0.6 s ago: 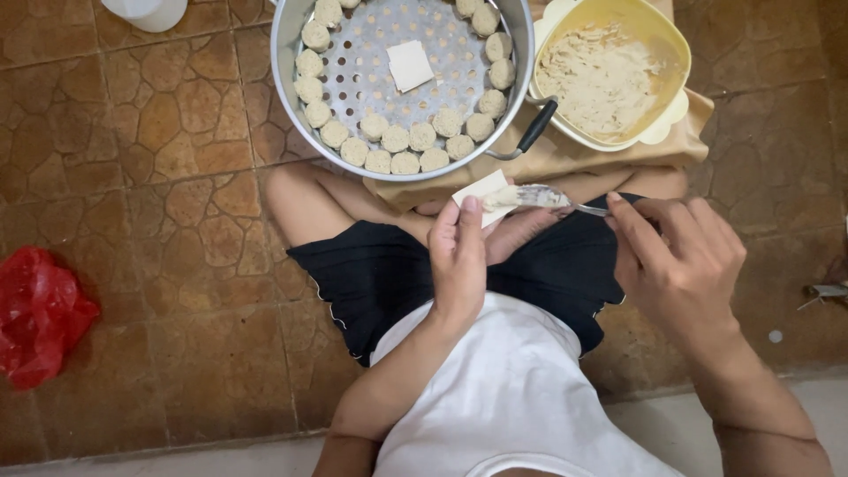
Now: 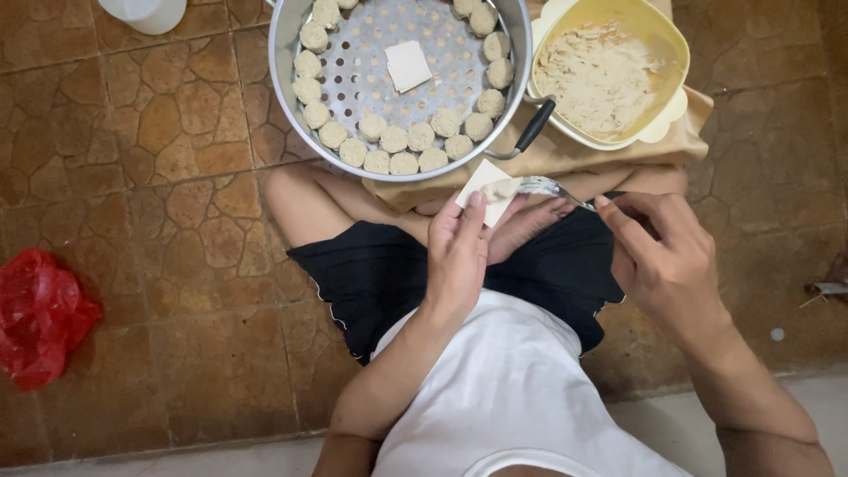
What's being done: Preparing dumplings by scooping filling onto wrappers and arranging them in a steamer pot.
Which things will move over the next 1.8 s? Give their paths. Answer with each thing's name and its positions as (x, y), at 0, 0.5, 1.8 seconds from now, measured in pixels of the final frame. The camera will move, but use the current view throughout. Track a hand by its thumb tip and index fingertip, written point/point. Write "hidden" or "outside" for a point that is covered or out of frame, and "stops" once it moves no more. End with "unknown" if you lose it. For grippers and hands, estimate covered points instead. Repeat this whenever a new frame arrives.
right hand: (616, 218)/(604, 198) (627, 219)/(602, 197) (653, 221)/(617, 205)

